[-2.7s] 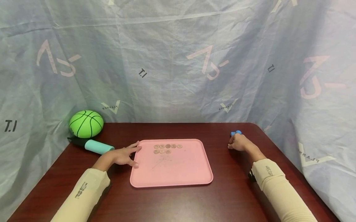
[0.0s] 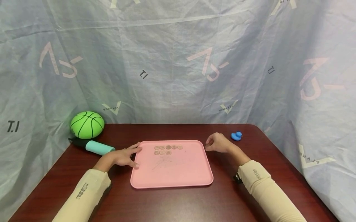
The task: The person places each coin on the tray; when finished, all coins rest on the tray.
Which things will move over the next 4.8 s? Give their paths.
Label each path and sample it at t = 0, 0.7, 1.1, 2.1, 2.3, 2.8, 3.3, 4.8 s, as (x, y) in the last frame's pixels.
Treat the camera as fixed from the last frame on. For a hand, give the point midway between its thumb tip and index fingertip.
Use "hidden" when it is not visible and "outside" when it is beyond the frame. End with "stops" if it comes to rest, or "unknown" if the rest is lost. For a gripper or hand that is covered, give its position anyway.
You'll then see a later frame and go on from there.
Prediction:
small copper coin: (207, 147) (181, 152) (180, 153) (177, 152) (176, 151) stops
right hand: (208, 148) (185, 154) (182, 155) (180, 153) (179, 151) (179, 152) (179, 152) (241, 150)

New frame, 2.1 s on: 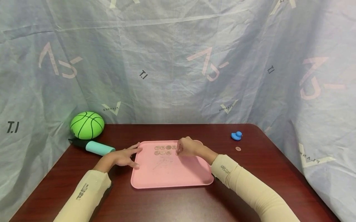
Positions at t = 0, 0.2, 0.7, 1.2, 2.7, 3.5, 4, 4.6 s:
right hand: (180, 153) (179, 151) (180, 152) (180, 152) (241, 150) (239, 150) (236, 149) (233, 150)

